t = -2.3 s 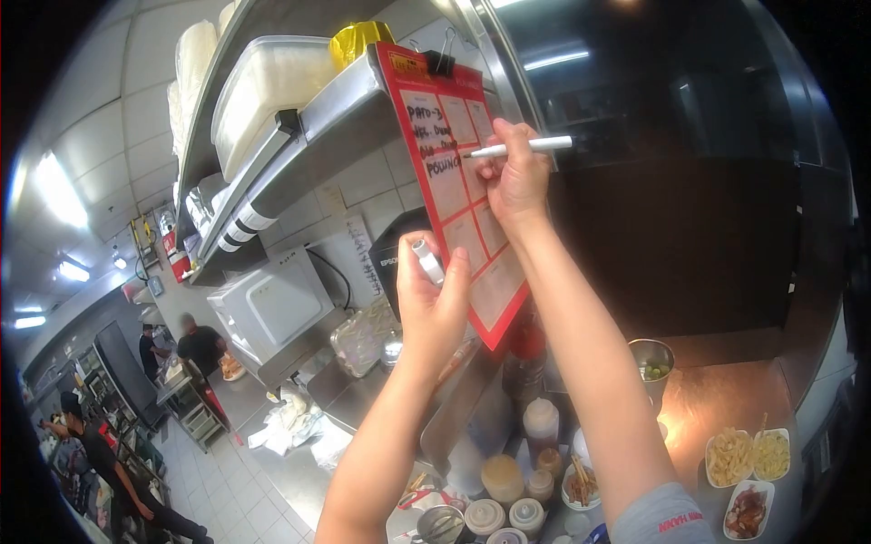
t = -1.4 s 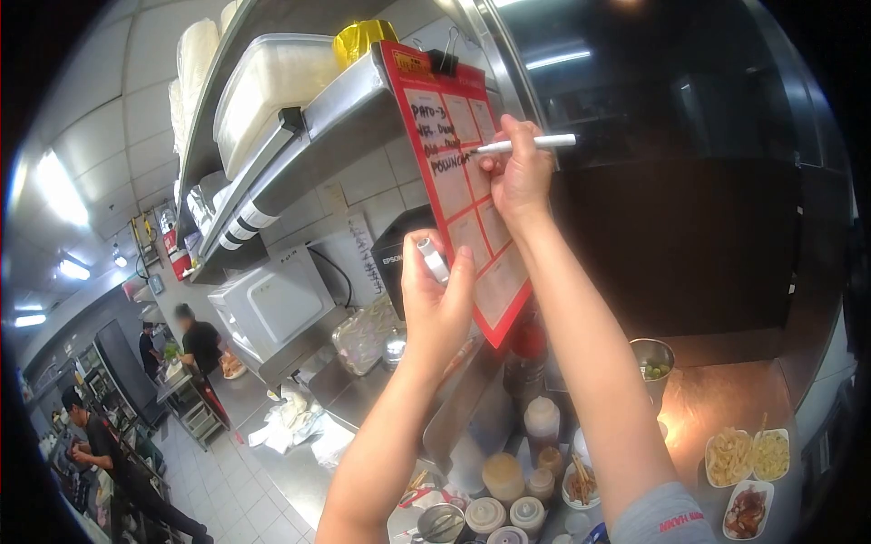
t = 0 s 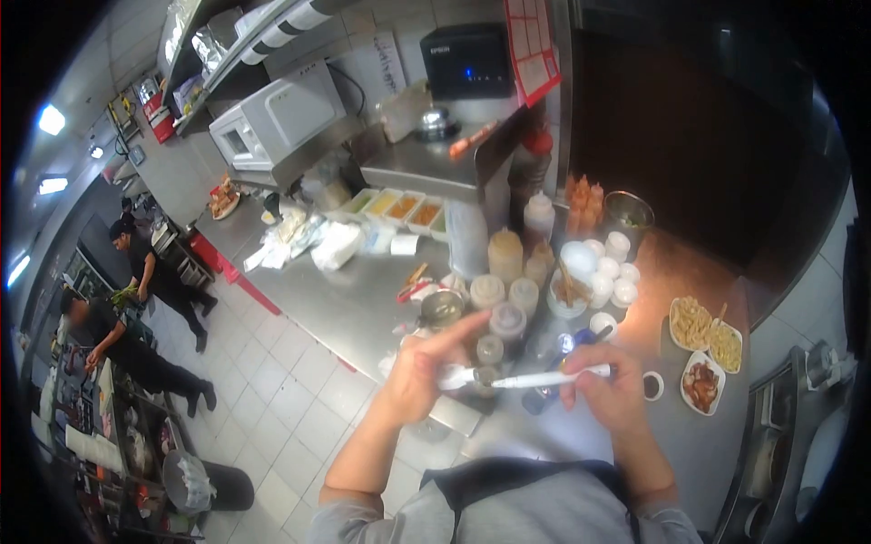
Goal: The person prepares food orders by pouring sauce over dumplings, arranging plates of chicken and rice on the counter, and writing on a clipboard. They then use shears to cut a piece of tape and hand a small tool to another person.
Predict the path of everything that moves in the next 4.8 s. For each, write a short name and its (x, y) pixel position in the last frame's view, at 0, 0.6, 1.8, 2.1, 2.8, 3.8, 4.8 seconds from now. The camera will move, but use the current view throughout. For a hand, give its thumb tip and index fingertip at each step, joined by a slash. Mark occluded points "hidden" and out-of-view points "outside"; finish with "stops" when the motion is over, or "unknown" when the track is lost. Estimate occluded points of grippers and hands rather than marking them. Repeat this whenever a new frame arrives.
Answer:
white marker: (548, 378) (552, 415) hidden hidden hidden (526, 350) (526, 350)
white marker cap: (457, 377) (510, 418) hidden hidden hidden hidden hidden
blue tape dispenser: (561, 364) (561, 364) (561, 364) (561, 364) (580, 376) (565, 368) (565, 368)
small white sauce cup: (603, 325) (603, 325) (603, 325) (603, 325) (603, 325) (607, 329) (652, 340)
left hand: (422, 359)/(480, 314) (501, 420)/(532, 374) (458, 389)/(458, 364) (458, 392)/(460, 371) (486, 397)/(490, 381) (456, 486)/(462, 475) (516, 466)/(521, 452)
right hand: (574, 381)/(566, 370) (548, 425)/(540, 416) (549, 327)/(553, 324) (548, 310)/(552, 309) (570, 363)/(589, 338) (603, 354)/(608, 338) (644, 345)/(648, 346)

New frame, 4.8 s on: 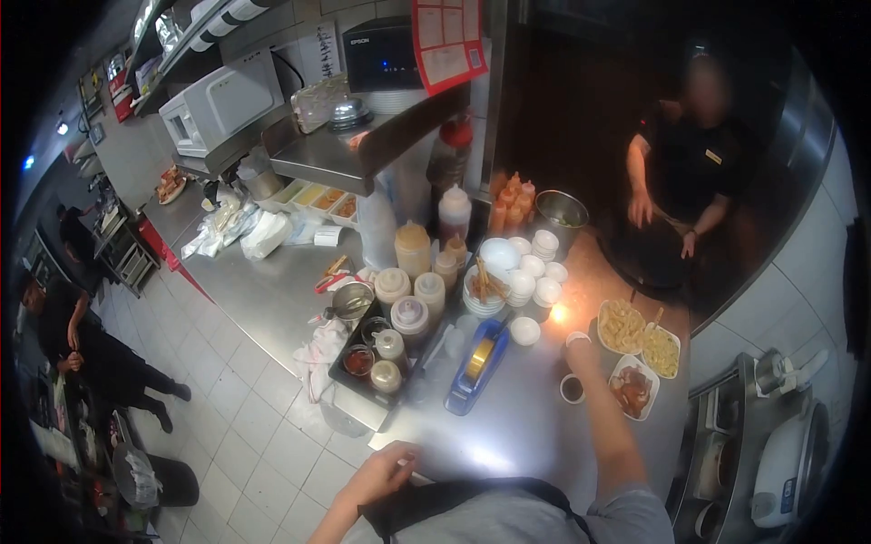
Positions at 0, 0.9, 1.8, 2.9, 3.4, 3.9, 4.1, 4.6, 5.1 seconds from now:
squeeze bottle of dark sauce: (430, 292) (468, 248) hidden (591, 335) (467, 248) (429, 283) stops
crumpled white towel: (321, 356) (321, 356) (321, 356) (321, 356) (321, 356) (321, 356) (321, 356) (330, 353) (339, 339)
left hand: (413, 464)/(419, 450) (373, 415)/(381, 403) (388, 427)/(395, 416) (378, 430)/(384, 418) (326, 429)/(333, 416) (287, 451)/(290, 438) (278, 462)/(281, 449) (197, 424)/(199, 414) (248, 337)/(253, 333)
right hand: (567, 346)/(571, 347) (473, 264)/(483, 241) (592, 377)/(603, 364) (585, 357)/(590, 340) (452, 255)/(474, 242) (428, 263)/(442, 257) (305, 355)/(319, 321) (303, 356)/(314, 344) (302, 350)/(310, 333)

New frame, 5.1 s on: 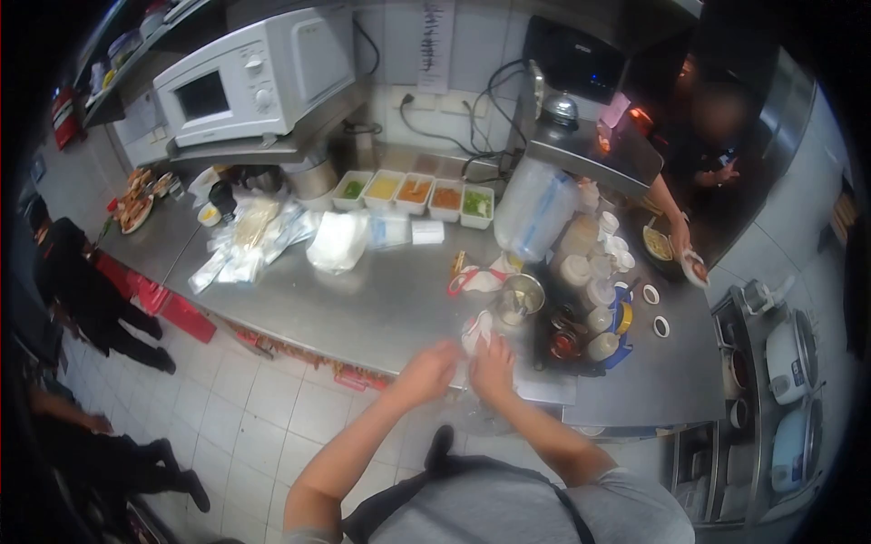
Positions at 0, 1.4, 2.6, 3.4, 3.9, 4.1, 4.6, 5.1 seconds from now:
red-handled scissors: (465, 280) (458, 272) (624, 368) (632, 361) stops
small folded white cloth: (483, 280) (460, 281) (479, 273) stops
black-handled metal can opener: hidden hidden (718, 196) (718, 196) (718, 196) (718, 196) (806, 224) (809, 250)
left hand: (452, 365)/(461, 358) (451, 270)/(444, 260) (457, 282)/(457, 278) (473, 335)/(479, 309) (489, 351)/(495, 315) (492, 351)/(497, 315) stops
right hand: (477, 361)/(483, 338) (479, 270)/(483, 268) (625, 368)/(631, 366) (652, 354)/(658, 351) (651, 333)/(655, 327) (698, 255)/(712, 254) (792, 210)/(801, 228) (810, 223)/(807, 212)

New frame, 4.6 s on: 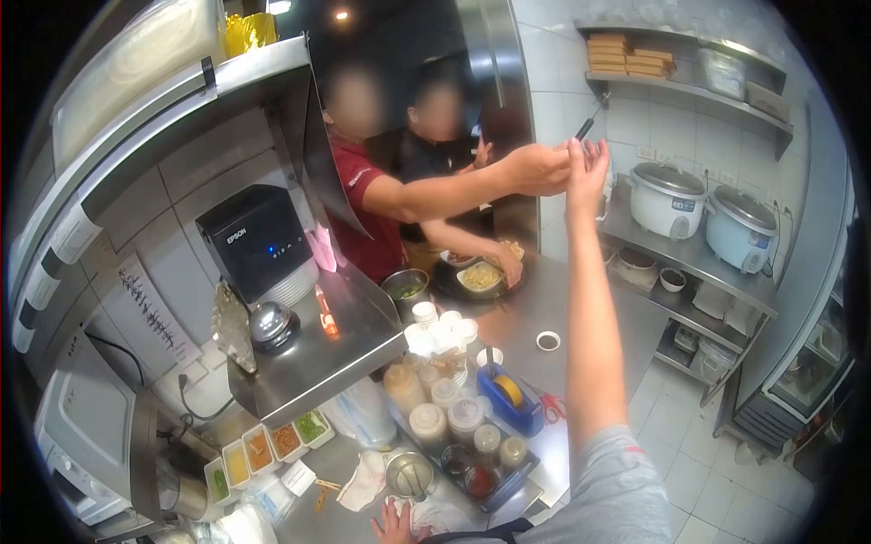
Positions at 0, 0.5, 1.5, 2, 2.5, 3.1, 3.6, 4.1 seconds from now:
black-handled metal can opener: (589, 122) (614, 142) (559, 365) (379, 519) (429, 516) (454, 490) (614, 419) (690, 439)
left hand: (431, 526)/(406, 504) (429, 526)/(406, 504) (419, 530)/(389, 510) (387, 533)/(394, 506) (432, 531)/(454, 513) (461, 532)/(472, 533) (600, 465)/(596, 461) (670, 468)/(669, 457)
right hand: (571, 144)/(592, 143) (604, 136)/(590, 127) (572, 411)/(544, 397) (405, 534)/outside outside (520, 534)/(524, 514) (686, 372)/(673, 371) (709, 432)/(711, 432)

